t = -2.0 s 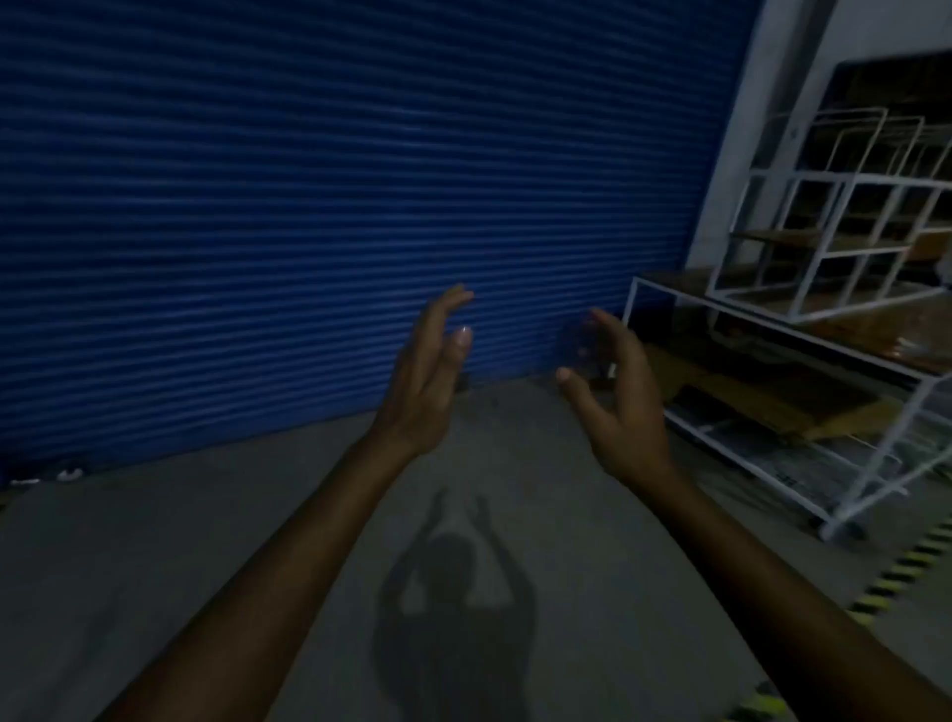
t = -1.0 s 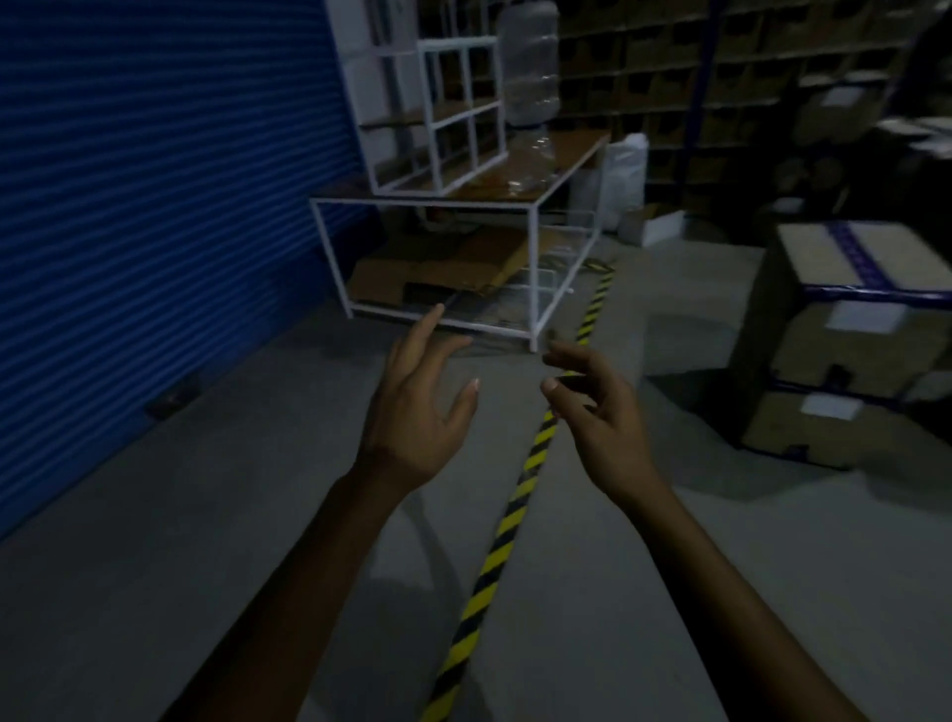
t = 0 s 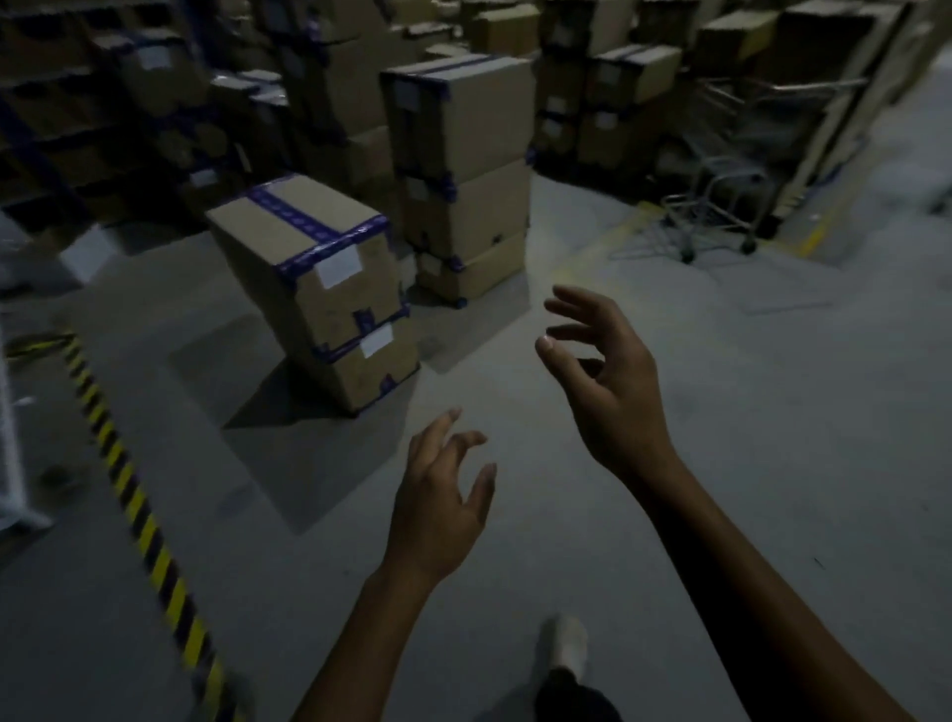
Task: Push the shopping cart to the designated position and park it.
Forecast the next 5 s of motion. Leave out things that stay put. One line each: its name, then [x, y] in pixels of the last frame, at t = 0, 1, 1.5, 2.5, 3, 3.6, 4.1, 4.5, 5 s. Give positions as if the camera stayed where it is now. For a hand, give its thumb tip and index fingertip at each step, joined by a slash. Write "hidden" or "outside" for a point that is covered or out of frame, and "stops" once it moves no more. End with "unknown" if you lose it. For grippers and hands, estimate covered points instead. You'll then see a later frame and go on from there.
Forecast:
wire shopping cart with one red front corner: [744, 156] [744, 156] [744, 156] [744, 156] [744, 156] [717, 150] [709, 159] [711, 157] [692, 159]
left hand: [497, 461]/[490, 436] [738, 202]/[735, 182] [714, 205]/[711, 193] [825, 90]/[824, 81] [801, 112]/[798, 107] [795, 79]/[775, 78] [794, 84]/[770, 97] [794, 82]/[771, 95] [782, 91]/[763, 99]
right hand: [544, 331]/[559, 285] [736, 323]/[752, 313] [774, 160]/[792, 150] [837, 157]/[845, 155] [847, 80]/[853, 76] [823, 65]/[820, 65] [811, 86]/[808, 94] [816, 82]/[820, 91] [808, 83]/[807, 91]

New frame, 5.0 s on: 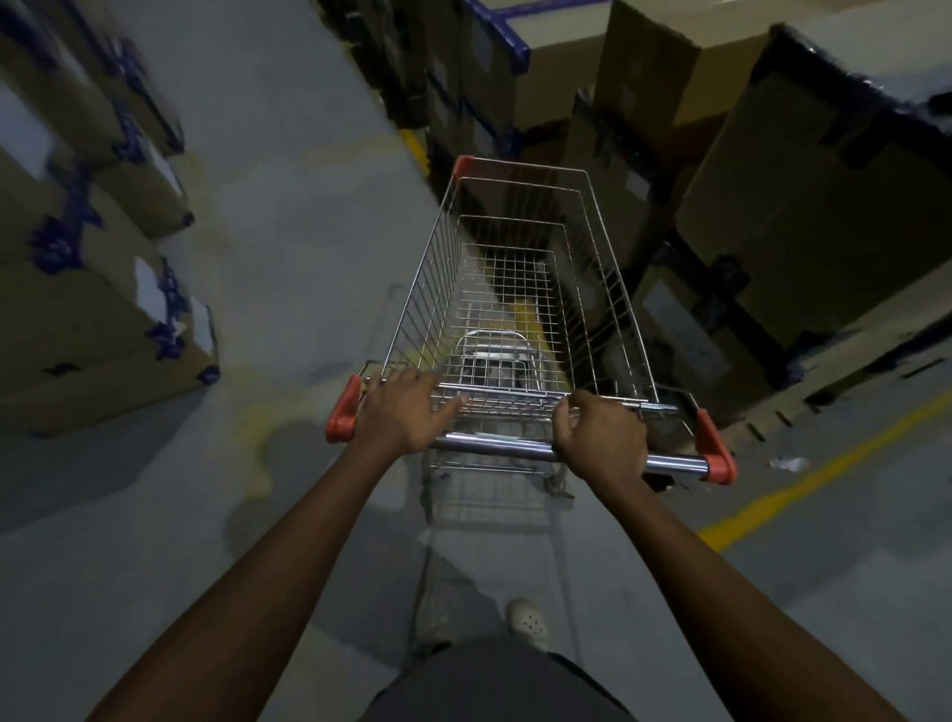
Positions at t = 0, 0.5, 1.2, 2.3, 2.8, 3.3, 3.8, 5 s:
wire shopping cart with one red front corner: [506, 316] [417, 337] [281, 417] outside outside outside outside outside
left hand: [463, 394]/[438, 373] [420, 456]/[380, 452] [294, 606]/[267, 605] outside outside outside outside unknown
right hand: [564, 400]/[570, 414] [518, 419]/[532, 436] [395, 501]/[427, 513] outside outside outside outside outside

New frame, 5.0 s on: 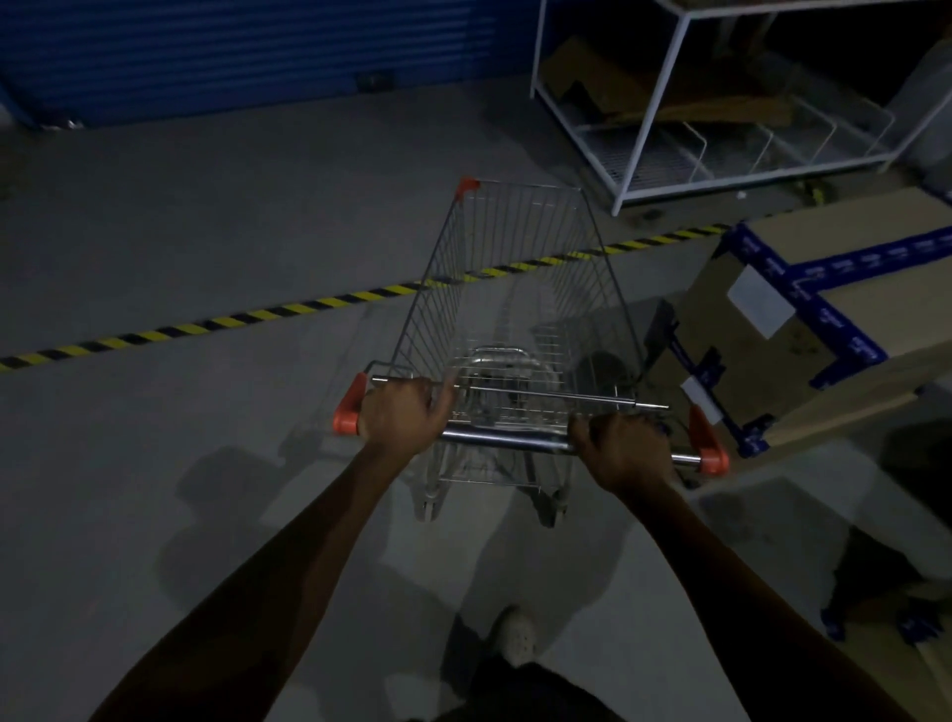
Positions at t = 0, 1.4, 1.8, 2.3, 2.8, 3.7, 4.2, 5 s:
wire shopping cart with one red front corner: [509, 335] [565, 77] [598, 46] [612, 22] outside outside outside outside
left hand: [449, 377]/[425, 410] [522, 106]/[507, 128] [562, 76]/[547, 100] [583, 46]/[572, 70] [594, 25]/[583, 49] [606, 12]/[602, 25] [605, 16]/[597, 30] [523, 17]/[510, 27]
right hand: [567, 417]/[595, 431] [588, 130]/[605, 152] [620, 90]/[634, 122] [643, 70]/[656, 84] [650, 38]/[661, 60] [652, 8]/[659, 30] [652, 13]/[653, 30] [559, 49]/[544, 51]

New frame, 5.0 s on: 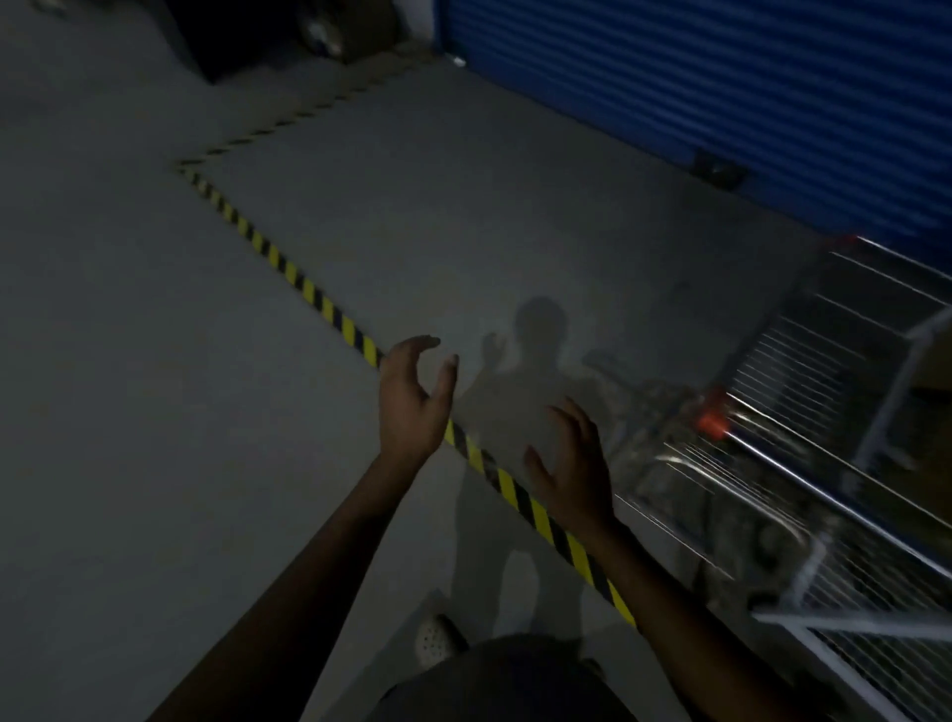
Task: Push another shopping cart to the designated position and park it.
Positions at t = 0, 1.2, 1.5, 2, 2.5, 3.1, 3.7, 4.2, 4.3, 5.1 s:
left hand: [447, 354]/[439, 344] [77, 153]/[66, 163] outside outside outside outside outside outside outside outside
right hand: [528, 445]/[543, 411] [198, 199]/[197, 184] [179, 210]/[179, 200] outside outside outside outside outside outside outside

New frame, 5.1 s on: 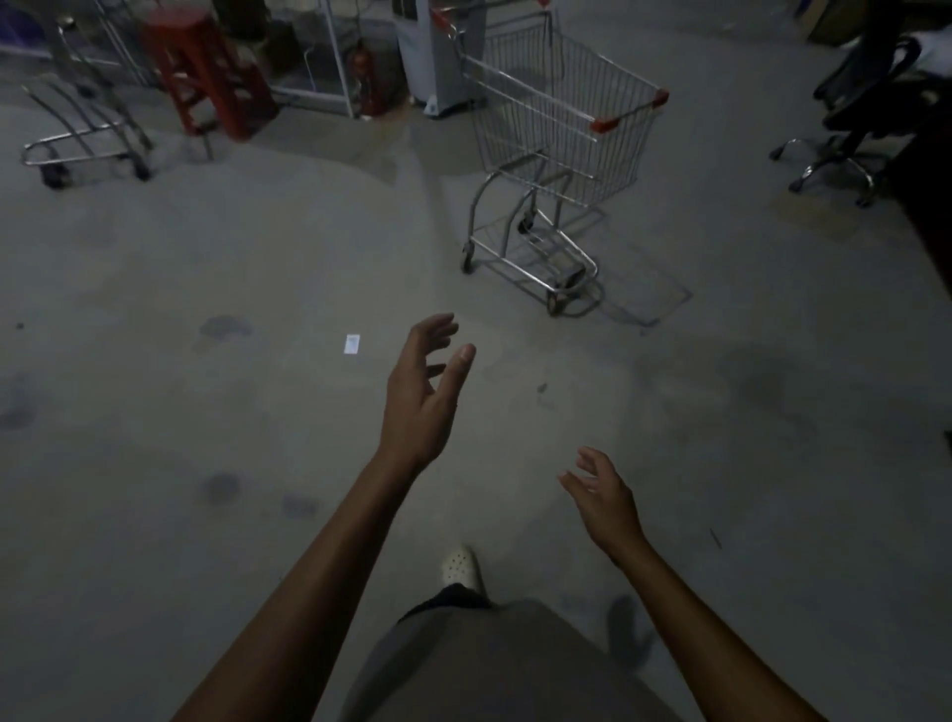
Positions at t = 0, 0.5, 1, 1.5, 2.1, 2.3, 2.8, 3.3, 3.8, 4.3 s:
wire shopping cart with white handle label: [550, 156] [550, 156] [550, 156] [550, 156] [550, 156] [550, 156] [577, 152] [567, 177] stops
left hand: [464, 345]/[454, 319] [446, 239]/[439, 245] [441, 120]/[434, 126] outside [367, 40]/[365, 58] [374, 37]/[373, 51] outside outside outside outside/[512, 11]
right hand: [560, 476]/[574, 454] [502, 187]/[516, 173] [477, 91]/[484, 85] [446, 113]/[450, 108] outside outside [469, 11]/[489, 4] [483, 13]/[496, 14] [490, 15]/[489, 26] outside/[483, 25]

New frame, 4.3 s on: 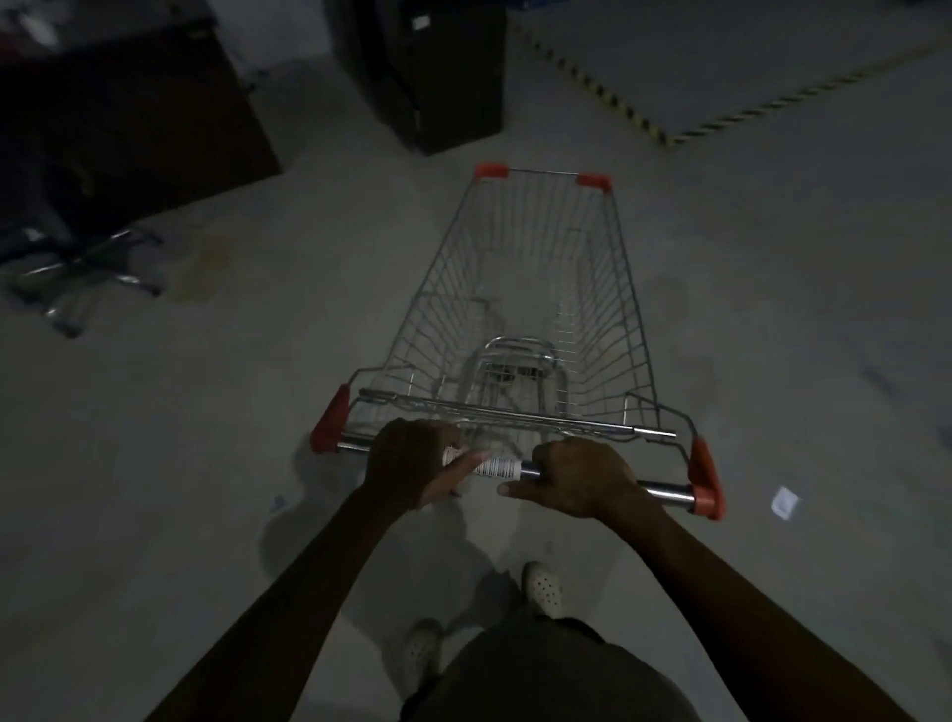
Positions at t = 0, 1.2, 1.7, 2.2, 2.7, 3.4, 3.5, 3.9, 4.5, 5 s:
wire shopping cart with white handle label: [524, 335] [573, 309] [586, 257] [605, 206] [649, 168] [731, 121] [738, 113] [783, 90] [842, 59] [883, 37]
left hand: [485, 447]/[455, 450] [480, 390]/[464, 362] [475, 263]/[464, 252] [504, 154]/[486, 146] [561, 84]/[544, 89] [667, 25]/[654, 31] [682, 16]/[666, 15] outside outside outside
right hand: [499, 490]/[546, 477] [480, 385]/[536, 392] [493, 267]/[540, 296] [521, 148]/[562, 197] [574, 86]/[604, 131] [697, 29]/[717, 62] [711, 22]/[731, 55] outside/[776, 21] outside outside

